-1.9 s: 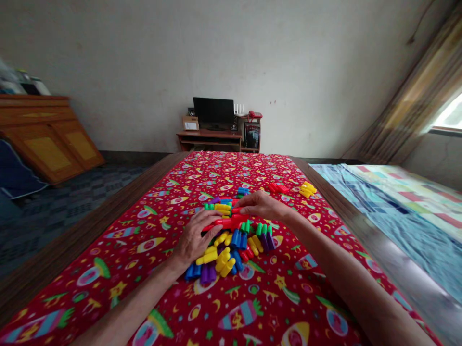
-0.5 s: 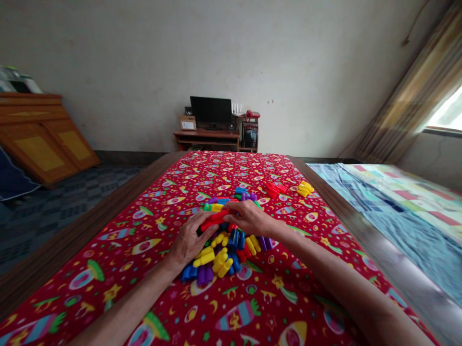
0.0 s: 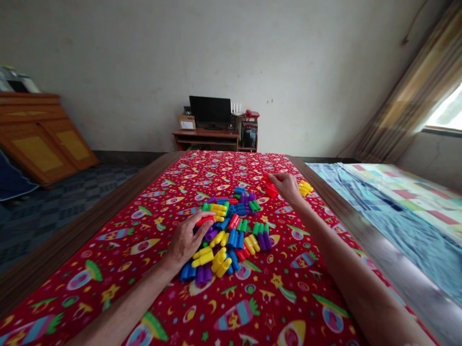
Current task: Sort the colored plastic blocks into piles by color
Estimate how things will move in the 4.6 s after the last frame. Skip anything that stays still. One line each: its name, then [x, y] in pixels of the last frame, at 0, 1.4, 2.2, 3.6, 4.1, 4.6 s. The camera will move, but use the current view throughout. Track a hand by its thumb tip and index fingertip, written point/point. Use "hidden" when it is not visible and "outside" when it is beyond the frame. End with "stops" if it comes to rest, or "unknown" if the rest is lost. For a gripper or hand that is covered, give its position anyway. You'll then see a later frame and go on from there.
red plastic block: [205, 221] [202, 223] [283, 193] [275, 187] [271, 182] hidden
left hand: [213, 220]/[215, 218] [213, 221]/[203, 215] [205, 217]/[214, 218] stops
right hand: [269, 177]/[272, 188] [213, 231]/[206, 224] [288, 193]/[290, 200] [278, 191]/[277, 188] [272, 184]/[270, 183] [233, 203]/[233, 205]

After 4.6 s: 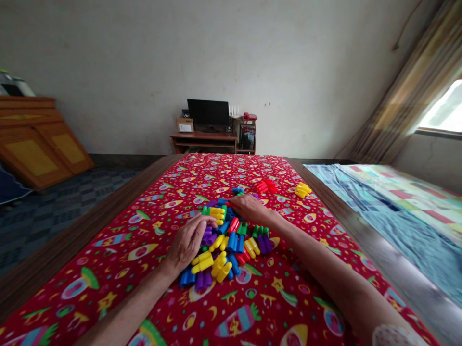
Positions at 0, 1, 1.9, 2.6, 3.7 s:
red plastic block: [227, 209] [215, 221] [275, 186] hidden hidden
blue plastic block: hidden [202, 215] [196, 210] [225, 197] [279, 217]
red plastic block: hidden [193, 227] [192, 223] [199, 223] [210, 225]
left hand: [206, 222]/[215, 224] [206, 220]/[206, 216] [198, 214]/[200, 221] [205, 219]/[210, 211] [214, 231]/[208, 205]
right hand: [233, 206]/[232, 208] [219, 215]/[208, 217] [274, 185]/[276, 188] [232, 202]/[229, 204] [221, 232]/[215, 224]

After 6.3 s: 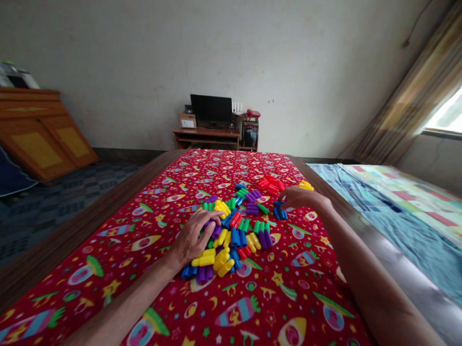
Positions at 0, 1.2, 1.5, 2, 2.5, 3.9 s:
purple plastic block: [256, 194] [256, 194] [256, 194] [257, 191] [258, 188] [318, 208]
right hand: [283, 206]/[280, 202] [300, 201]/[298, 197] [291, 184]/[291, 188] [246, 204]/[246, 198] [261, 189]/[257, 189] [260, 204]/[251, 203]

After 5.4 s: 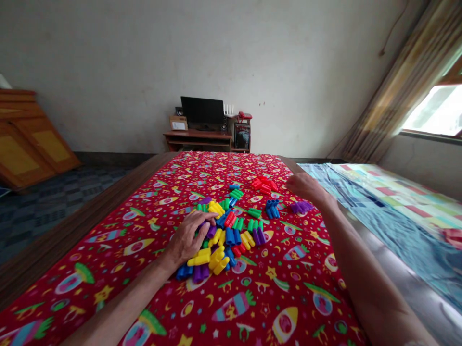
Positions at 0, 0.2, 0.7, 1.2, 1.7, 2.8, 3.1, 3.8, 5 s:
blue plastic block: [272, 203] [270, 200] [265, 194] [266, 202] [267, 209] stops
green plastic block: [254, 212] [254, 212] [254, 212] [252, 211] [260, 186] [288, 236] [298, 253] [298, 253] hidden
green plastic block: [256, 225] [256, 225] [256, 225] [256, 225] [256, 225] [259, 223] [301, 223] [310, 249] [310, 249]
right hand: [290, 186]/[289, 192] [270, 202]/[263, 200] [267, 197]/[265, 199] [256, 213]/[251, 210] [262, 193]/[256, 185] [265, 231]/[250, 219] [304, 231]/[293, 216] [254, 220]/[253, 222] [281, 217]/[278, 223]

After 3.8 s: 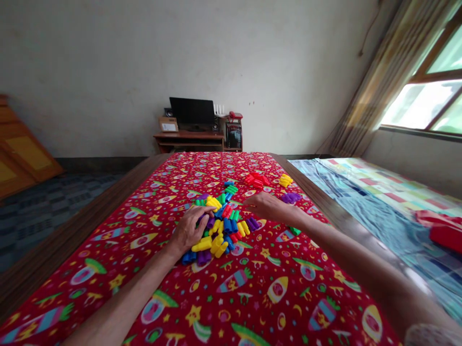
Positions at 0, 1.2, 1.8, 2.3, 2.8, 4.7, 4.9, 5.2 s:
green plastic block: [231, 189] [231, 189] [231, 189] [236, 195] [286, 214] hidden hidden hidden
blue plastic block: [229, 184] [229, 184] [229, 184] [229, 184] [229, 184] [229, 184] [233, 189] [241, 198]
right hand: [248, 211]/[247, 213] [271, 206]/[270, 212] [233, 196]/[224, 191] [238, 199]/[232, 192] [291, 219]/[281, 212] [241, 184]/[239, 187] unknown

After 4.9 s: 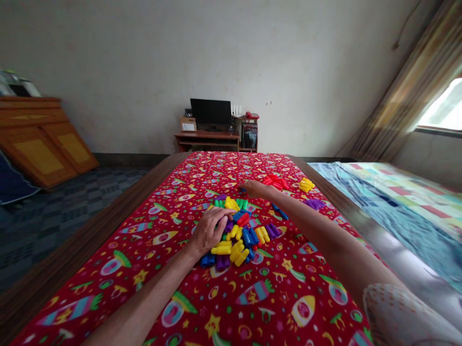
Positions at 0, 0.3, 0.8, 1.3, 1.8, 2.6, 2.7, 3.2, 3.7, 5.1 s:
blue plastic block: [252, 193] [260, 201] [274, 214] stops
purple plastic block: [273, 231] [273, 231] [273, 231] [285, 207] [314, 205] [314, 205] [314, 205] [314, 205] [314, 205] hidden
red plastic block: [243, 219] [243, 219] [243, 219] [243, 219] [243, 219] [243, 219] [243, 219] [243, 219] [240, 219] [278, 180]

